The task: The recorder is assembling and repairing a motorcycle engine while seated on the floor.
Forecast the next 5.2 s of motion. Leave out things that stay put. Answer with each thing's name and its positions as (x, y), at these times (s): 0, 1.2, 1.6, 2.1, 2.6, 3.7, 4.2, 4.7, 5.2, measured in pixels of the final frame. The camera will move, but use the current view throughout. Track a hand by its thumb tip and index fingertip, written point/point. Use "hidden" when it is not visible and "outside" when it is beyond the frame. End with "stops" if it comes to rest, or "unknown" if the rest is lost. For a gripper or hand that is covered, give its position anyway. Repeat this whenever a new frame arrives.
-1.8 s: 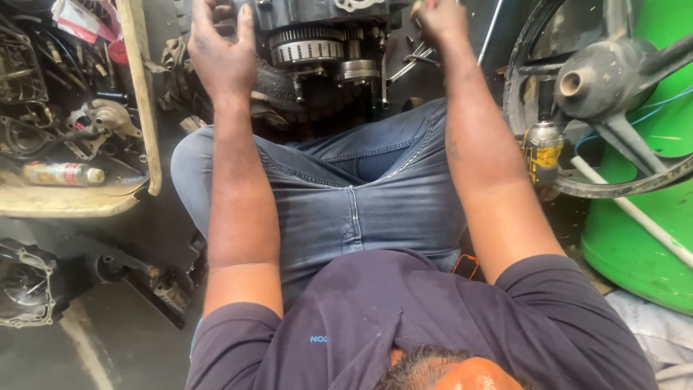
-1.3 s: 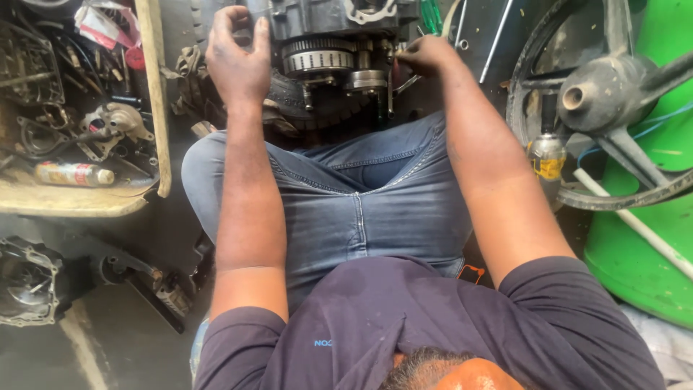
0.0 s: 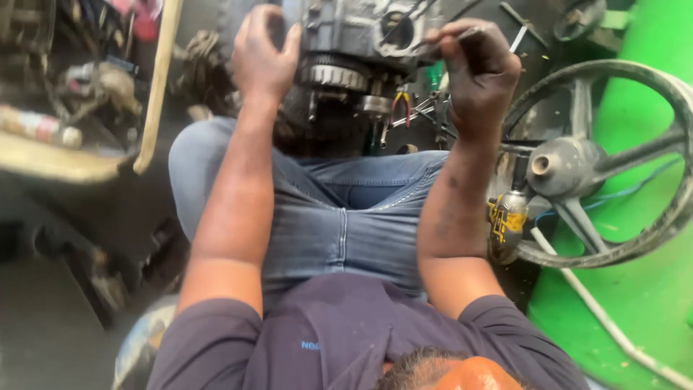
motorcycle engine crankcase with four long studs: (357, 38) (348, 46) (344, 46) stops
thin metal scraper tool: (449, 39) (405, 36) (406, 40) (402, 38) (395, 35) (402, 38) (409, 39) stops
left hand: (292, 32)/(275, 24) (295, 34)/(274, 32) (296, 33)/(276, 36) (295, 33)/(277, 38) (296, 33)/(278, 42) (296, 33)/(275, 35) (295, 34)/(278, 44) (296, 36)/(282, 47) (297, 33)/(280, 42)
right hand: (442, 43)/(445, 35) (396, 35)/(399, 28) (402, 34)/(406, 27) (396, 34)/(398, 29) (391, 34)/(393, 28) (401, 35)/(401, 29) (403, 35)/(407, 27) stops

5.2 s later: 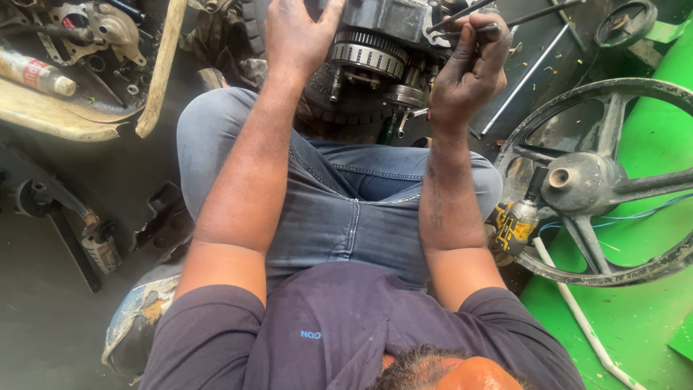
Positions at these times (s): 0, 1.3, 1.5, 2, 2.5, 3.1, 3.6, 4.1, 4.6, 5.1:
thin metal scraper tool: (472, 30) (469, 22) (471, 23) (483, 34) (475, 35) (456, 28) (465, 31) (482, 44) (475, 34) (500, 58)
left hand: outside/(317, 1) outside/(317, 1) outside (344, 1)/outside (343, 2)/outside (342, 3)/outside stops
right hand: (467, 27)/(470, 20) (467, 18)/(476, 1) (467, 22)/(478, 4) (477, 28)/(480, 16) (471, 29)/(476, 20) (450, 27)/(457, 16) (458, 26)/(457, 24) (493, 40)/(487, 29) (470, 44)/(481, 24) (513, 47)/(520, 41)

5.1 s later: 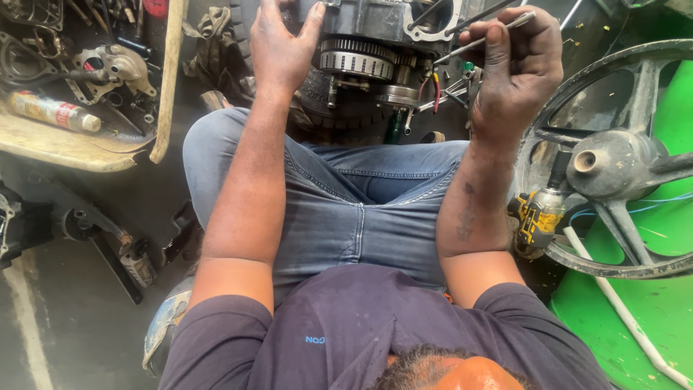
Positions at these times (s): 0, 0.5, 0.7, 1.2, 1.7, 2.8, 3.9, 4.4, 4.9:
motorcycle engine crankcase with four long studs: (370, 24) (376, 23) (376, 23) (376, 23) (376, 23) (376, 23) (414, 20) (418, 26) (425, 20)
thin metal scraper tool: (483, 41) (436, 61) (435, 59) (462, 36) (445, 30) (453, 29) (537, 24) (539, 9) (536, 10)
left hand: (319, 7)/outside (403, 85)/(390, 63) (401, 84)/(388, 76) (334, 8)/(336, 20) (333, 8)/(334, 17) (333, 11)/(333, 12) outside outside outside
right hand: (495, 27)/(503, 19) (447, 48)/(452, 41) (443, 49)/(449, 42) (456, 30)/(464, 22) (435, 26)/(443, 18) (457, 21)/(450, 19) (552, 11)/(541, 6) (534, 12)/(523, 11) (531, 14)/(519, 15)

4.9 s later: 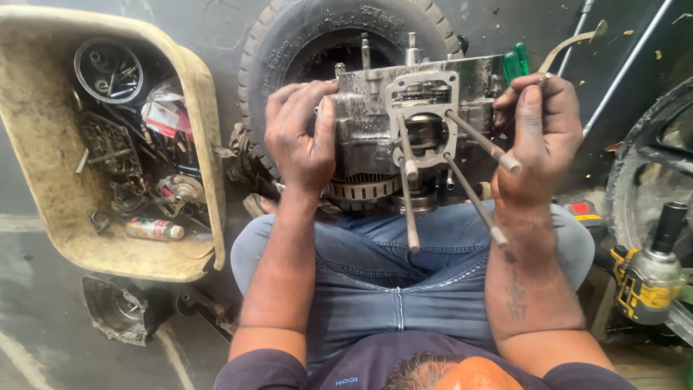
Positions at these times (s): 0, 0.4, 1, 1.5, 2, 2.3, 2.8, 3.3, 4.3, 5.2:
motorcycle engine crankcase with four long studs: (403, 125) (404, 123) (406, 124) (404, 124) (405, 127) (406, 126) (407, 126) (397, 128) (387, 121) (377, 125)
thin metal scraper tool: (539, 83) (541, 78) (541, 81) (539, 83) (536, 84) (538, 81) (537, 81) (520, 117) (424, 199) (403, 182)
left hand: (326, 101)/(332, 88) (326, 102)/(331, 86) (327, 102)/(332, 87) (325, 106)/(331, 92) (329, 107)/(333, 92) (329, 109)/(331, 93) (330, 109)/(330, 93) (325, 109)/(325, 96) (316, 99)/(318, 92) (316, 104)/(316, 100)
right hand: (533, 88)/(519, 91) (533, 85)/(519, 88) (533, 87)/(519, 90) (529, 87)/(517, 92) (528, 86)/(514, 92) (529, 87)/(517, 89) (531, 87)/(517, 90) (537, 112)/(546, 98) (404, 190)/(411, 182) (389, 175)/(397, 169)

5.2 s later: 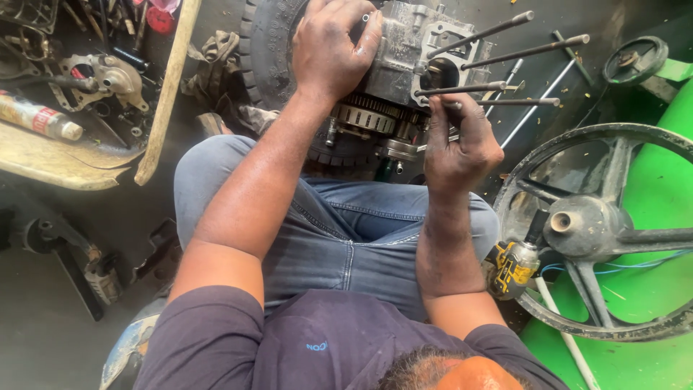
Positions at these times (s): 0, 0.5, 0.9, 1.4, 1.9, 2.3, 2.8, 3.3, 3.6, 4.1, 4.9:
motorcycle engine crankcase with four long studs: (406, 67) (408, 67) (408, 66) (412, 66) (415, 65) (416, 64) (419, 59) (422, 60) (422, 58) (420, 58) (421, 52)
thin metal scraper tool: (446, 105) (456, 107) (484, 99) (490, 107) (468, 111) (465, 110) (460, 97) (461, 94) (462, 96) (461, 90) (462, 87)
left hand: (375, 17)/(370, 16) (375, 17)/(370, 15) (374, 17)/(371, 9) (377, 17)/(366, 17) (382, 13)/(379, 7) (382, 13)/(377, 9) (385, 8)/(380, 5) stops
right hand: (435, 96)/(447, 91) (444, 106)/(454, 104) (478, 113)/(501, 108) (483, 122)/(509, 111) (472, 111)/(488, 105) (466, 113)/(484, 110) (447, 94)/(459, 92) (454, 85)/(457, 81) (454, 86)/(459, 80) (452, 85)/(459, 77) (453, 84)/(460, 74)

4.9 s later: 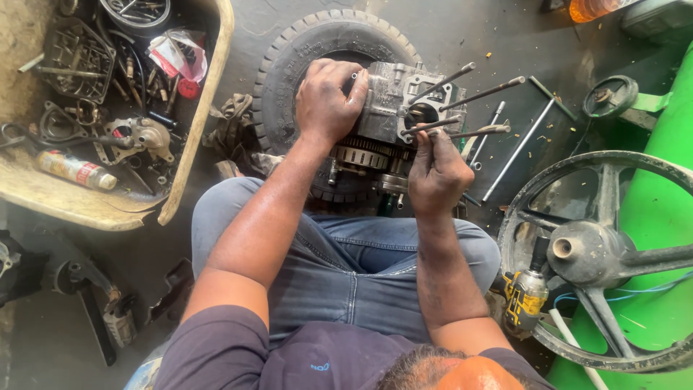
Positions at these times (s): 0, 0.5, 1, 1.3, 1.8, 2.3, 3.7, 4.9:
motorcycle engine crankcase with four long studs: (396, 108) (387, 108) (389, 114) stops
thin metal scraper tool: (429, 132) (447, 154) (435, 152) (426, 149) (420, 145) (425, 150) (431, 151) (420, 144)
left hand: (362, 76)/(358, 73) (359, 78)/(353, 74) (357, 80)/(352, 76) (357, 80)/(352, 78) (357, 81)/(353, 80) (356, 82)/(353, 81) (355, 84)/(352, 77) (355, 83)/(348, 87)
right hand: (421, 130)/(426, 122) (444, 149)/(439, 143) (436, 145)/(443, 143) (424, 144)/(432, 142) (411, 140)/(417, 141) (423, 145)/(431, 140) (418, 147)/(424, 141) (414, 141)/(420, 130)

